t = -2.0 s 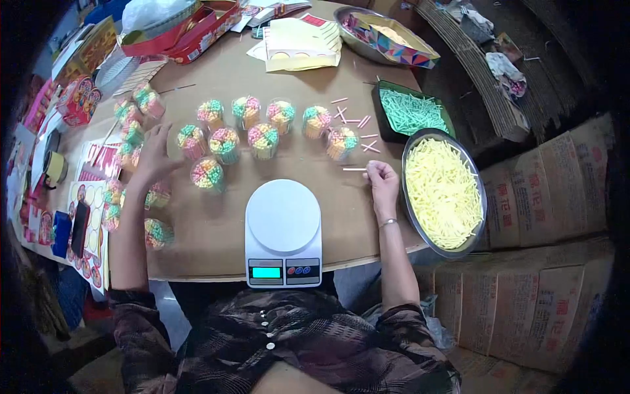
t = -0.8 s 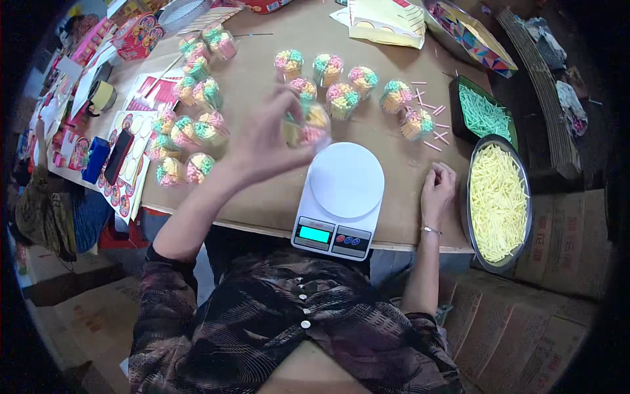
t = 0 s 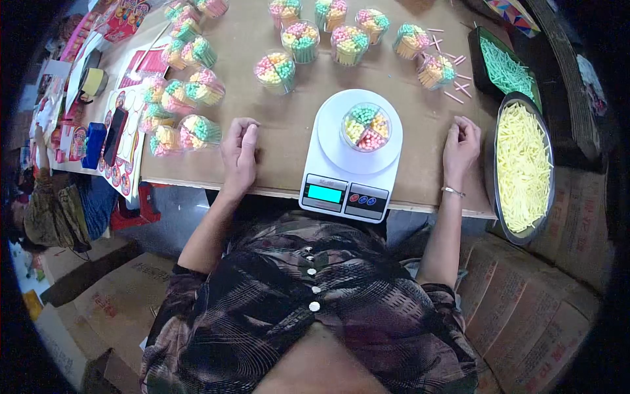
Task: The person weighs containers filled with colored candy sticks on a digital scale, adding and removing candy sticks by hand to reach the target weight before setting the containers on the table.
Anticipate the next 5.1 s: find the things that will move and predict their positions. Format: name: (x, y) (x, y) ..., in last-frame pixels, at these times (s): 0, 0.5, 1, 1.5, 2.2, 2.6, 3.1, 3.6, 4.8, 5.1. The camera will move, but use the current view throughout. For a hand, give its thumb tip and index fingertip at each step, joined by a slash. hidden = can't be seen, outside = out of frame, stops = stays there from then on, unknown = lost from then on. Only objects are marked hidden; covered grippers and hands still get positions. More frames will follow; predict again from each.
clear cup of multicolored candy sticks: (365, 128) (365, 128) (364, 130) (359, 146) (349, 158) (341, 159) (332, 156) (351, 154) (365, 133) (366, 133)
pair of green candy sticks: hidden hidden hidden hidden hidden hidden hidden hidden (459, 136) (444, 133)
left hand: (255, 133)/(259, 129) (278, 140)/(272, 129) (370, 160)/(347, 103) (356, 183)/(356, 124) (351, 186)/(350, 142) (342, 187)/(345, 147) (340, 187)/(341, 145) (351, 188)/(351, 141) (360, 166)/(378, 112) (314, 144)/(325, 90)
right hand: (453, 129)/(454, 121) (453, 127)/(451, 118) (404, 111)/(382, 98) (385, 151)/(375, 126) (363, 151)/(358, 143) (368, 151)/(363, 140) (459, 159)/(460, 150) (390, 158)/(379, 135) (470, 150)/(468, 137) (456, 144)/(453, 134)

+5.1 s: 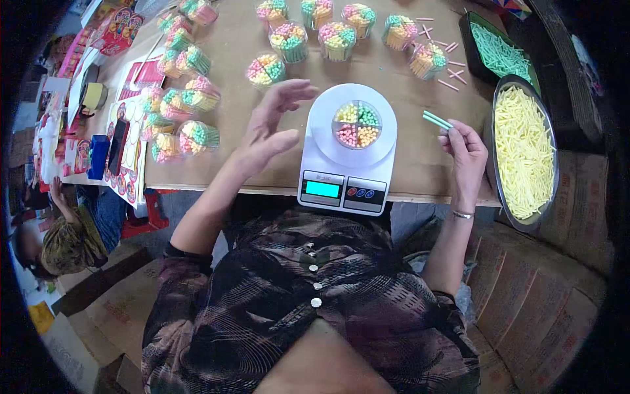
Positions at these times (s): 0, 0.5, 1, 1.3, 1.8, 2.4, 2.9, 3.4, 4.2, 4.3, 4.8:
clear cup of multicolored candy sticks: (356, 125) (356, 125) (356, 125) (356, 125) (356, 125) (356, 124) (356, 139) (339, 165) stops
pair of green candy sticks: (438, 120) (430, 122) (421, 126) (421, 126) hidden hidden hidden hidden hidden hidden hidden
left hand: (303, 140)/(311, 87) (282, 132)/(298, 101) (333, 159)/(335, 105) (339, 154)/(336, 92) (320, 154)/(308, 99) (347, 154)/(356, 93) (356, 164)/(347, 111) (330, 191)/(350, 139) (328, 144)/(348, 149) (326, 147)/(345, 151) (328, 138)/(350, 154)
right hand: (451, 131)/(447, 121) (445, 130)/(441, 122) (435, 133)/(431, 125) (440, 133)/(436, 123) (499, 78)/(502, 63) (392, 139)/(388, 125) (383, 125)/(375, 112) (371, 156)/(365, 145) (365, 154)/(357, 144) (361, 153)/(354, 146) (363, 153)/(357, 150)

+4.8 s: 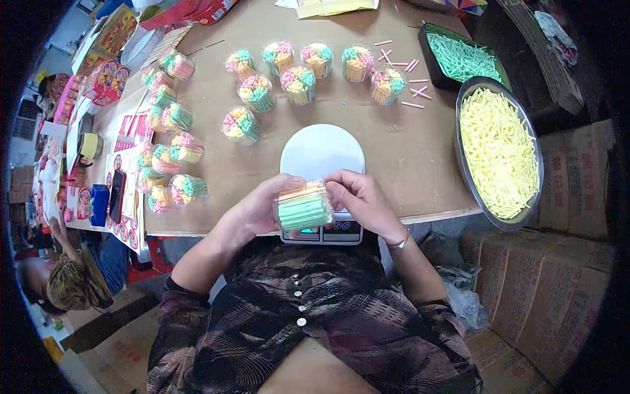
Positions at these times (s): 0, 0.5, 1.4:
clear cup of multicolored candy sticks: (303, 206) (297, 206) (321, 216)
left hand: (293, 182)/(319, 192) (287, 178)/(311, 195) (303, 248)/(334, 196)
right hand: (330, 189)/(324, 187) (325, 196)/(320, 195) (363, 175)/(367, 172)

